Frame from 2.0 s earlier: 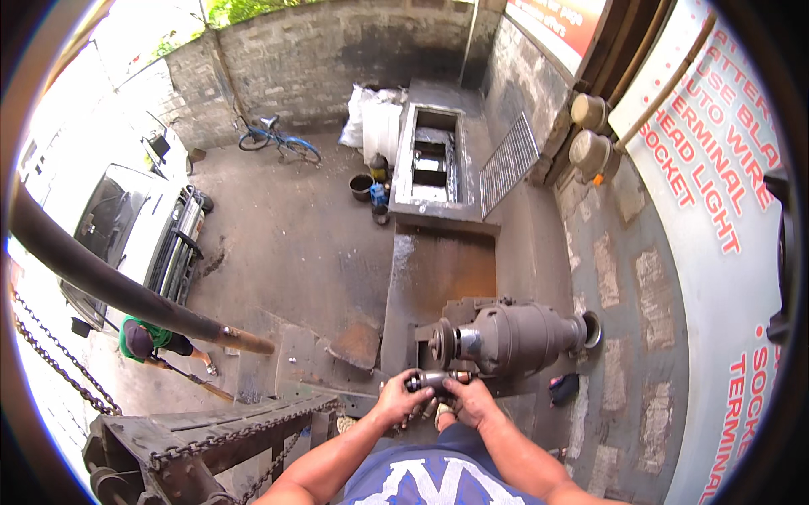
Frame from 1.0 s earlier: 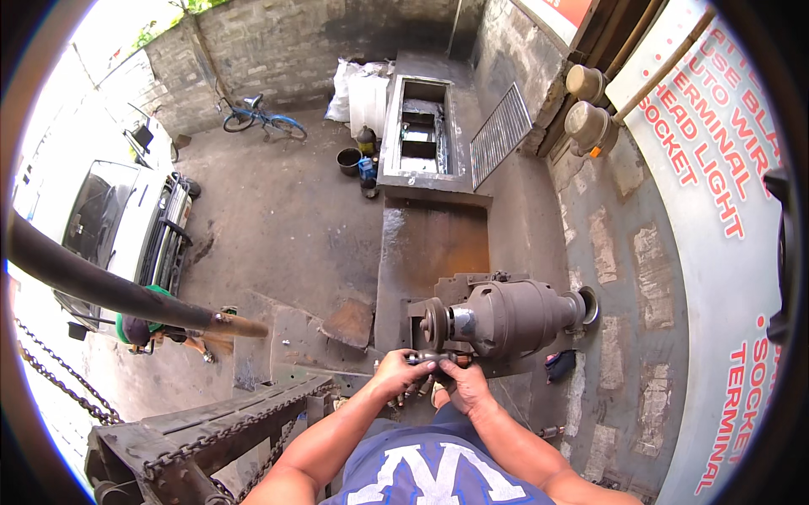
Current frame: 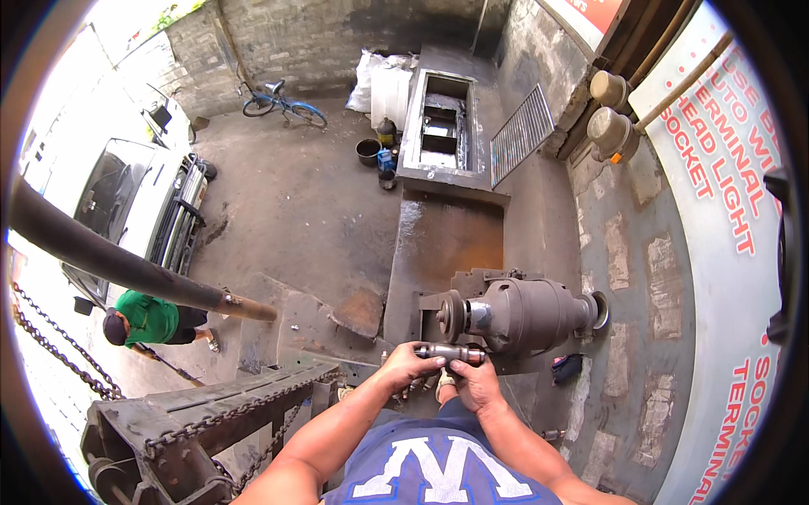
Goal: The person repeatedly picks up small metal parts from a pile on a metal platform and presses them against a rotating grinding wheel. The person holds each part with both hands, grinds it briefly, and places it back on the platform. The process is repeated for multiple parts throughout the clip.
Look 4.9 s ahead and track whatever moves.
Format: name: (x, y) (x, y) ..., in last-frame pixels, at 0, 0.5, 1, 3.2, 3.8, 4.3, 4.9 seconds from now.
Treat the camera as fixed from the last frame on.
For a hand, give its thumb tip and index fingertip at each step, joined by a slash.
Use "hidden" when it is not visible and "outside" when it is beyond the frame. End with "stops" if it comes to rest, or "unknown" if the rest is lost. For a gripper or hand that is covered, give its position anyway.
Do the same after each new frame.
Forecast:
cylindrical steel part: (450, 353) (457, 353) (447, 350) (448, 369) (441, 381) (450, 373) (444, 354)
left hand: (445, 361)/(437, 351) (450, 366)/(437, 346) (445, 361)/(434, 356) (442, 386)/(435, 354) (454, 412)/(437, 365) (446, 395)/(435, 360) (445, 371)/(431, 352)
right hand: (455, 361)/(454, 351) (458, 359)/(456, 350) (452, 356)/(452, 350) (464, 380)/(464, 358) (444, 388)/(442, 375) (446, 376)/(446, 365) (451, 358)/(443, 354)

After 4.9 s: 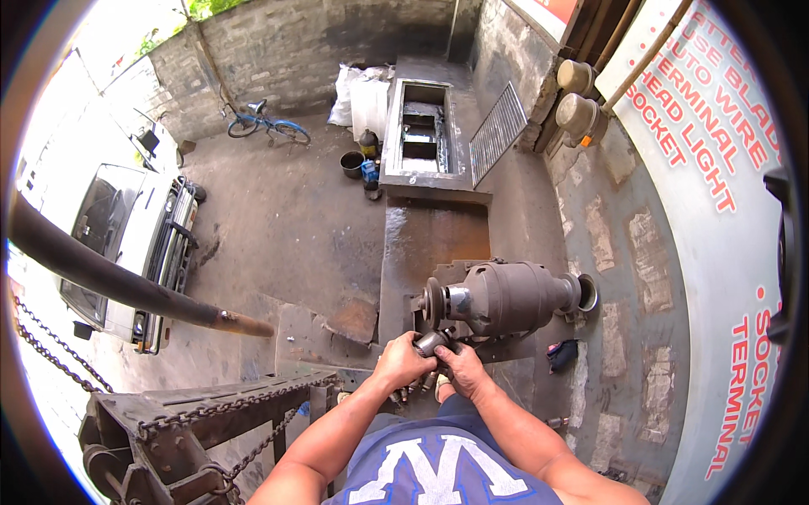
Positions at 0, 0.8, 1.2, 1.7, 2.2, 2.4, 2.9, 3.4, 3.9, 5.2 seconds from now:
cylindrical steel part: (431, 343) (433, 347) (431, 343) (431, 345) (432, 342) (431, 341) (437, 347) (440, 345) (438, 349) (440, 405)
left hand: (432, 359)/(418, 343) (438, 368)/(423, 344) (437, 359)/(426, 349) (437, 360)/(430, 352) (437, 357)/(422, 341) (437, 352)/(428, 349) (441, 361)/(431, 347) (432, 336)/(436, 350) (443, 364)/(427, 346) (428, 424)/(416, 414)
right hand: (437, 347)/(431, 344) (438, 351)/(436, 344) (441, 345)/(437, 342) (437, 346)/(440, 342) (440, 346)/(437, 341) (439, 342)/(440, 341) (446, 348)/(441, 343) (445, 336)/(444, 338) (444, 350)/(444, 343) (439, 395)/(452, 399)

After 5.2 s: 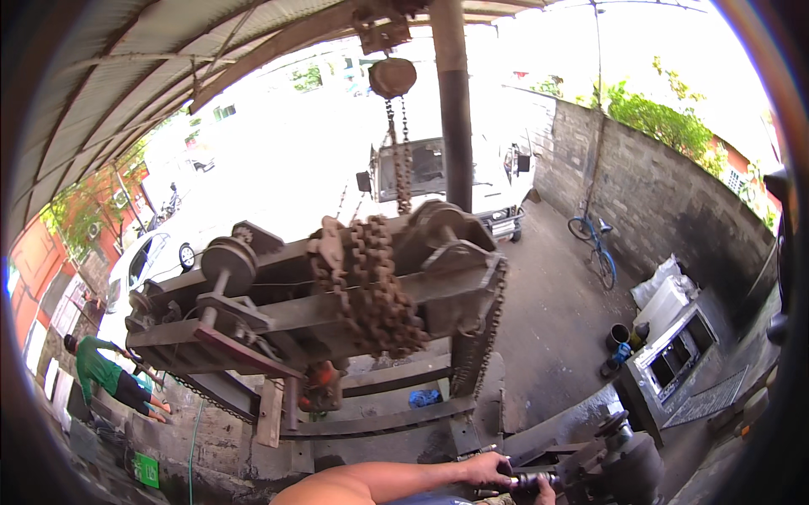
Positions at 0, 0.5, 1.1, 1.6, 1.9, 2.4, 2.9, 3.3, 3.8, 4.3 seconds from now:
cylindrical steel part: (528, 482) outside outside (492, 476) (492, 477) hidden hidden hidden hidden hidden
left hand: (508, 482)/(508, 472) (395, 467)/(390, 463) (423, 423)/(416, 402) (421, 421)/(417, 400) (421, 422)/(417, 400) (415, 432)/(415, 401) (355, 478)/(363, 451) (360, 445)/(369, 421) outside/(472, 485) outside/(532, 491)
right hand: (537, 477)/(539, 487) outside outside (488, 473)/(498, 480) (487, 478)/(496, 482) outside outside outside outside outside

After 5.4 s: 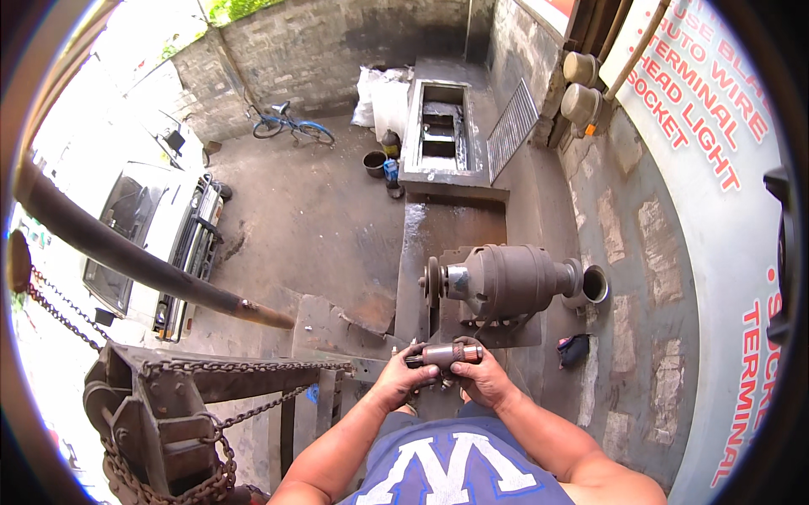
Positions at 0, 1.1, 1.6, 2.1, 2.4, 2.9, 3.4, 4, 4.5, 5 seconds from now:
cylindrical steel part: (445, 356) (435, 317) (432, 317) (440, 318) (436, 318) (441, 317) (428, 317) (438, 319) (426, 316) (427, 316)
left hand: (437, 370)/(431, 348) (432, 324)/(432, 324) (436, 330)/(430, 324) (437, 335)/(429, 320) (438, 333)/(429, 318) (438, 328)/(431, 324) (432, 333)/(425, 318) (437, 326)/(429, 327) (432, 333)/(424, 318) (428, 328)/(424, 326)
right hand: (454, 365)/(455, 344) (447, 324)/(442, 320) (446, 328)/(438, 319) (450, 323)/(443, 320) (451, 323)/(444, 319) (449, 328)/(444, 320) (444, 324)/(439, 321) (448, 322)/(442, 318) (443, 323)/(439, 320) (438, 322)/(435, 323)

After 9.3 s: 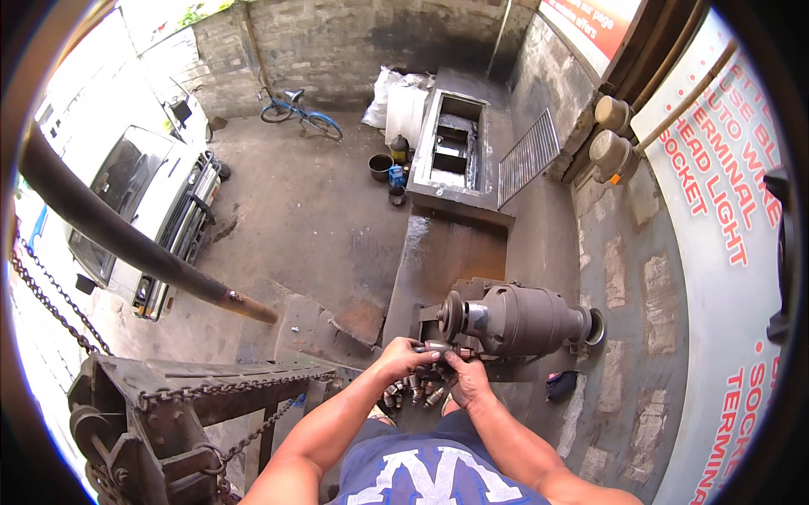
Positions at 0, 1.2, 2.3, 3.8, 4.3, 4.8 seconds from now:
cylindrical steel part: (440, 348) (441, 358) (442, 357) (456, 384) (445, 364) (439, 352)
left hand: (438, 357)/(426, 356) (443, 375)/(431, 357) (444, 373)/(430, 347) (447, 401)/(443, 373) (447, 379)/(432, 359) (439, 359)/(431, 358)
right hand: (449, 353)/(443, 349) (446, 362)/(445, 355) (449, 360)/(449, 353) (455, 400)/(465, 367) (452, 373)/(454, 359) (446, 352)/(449, 351)

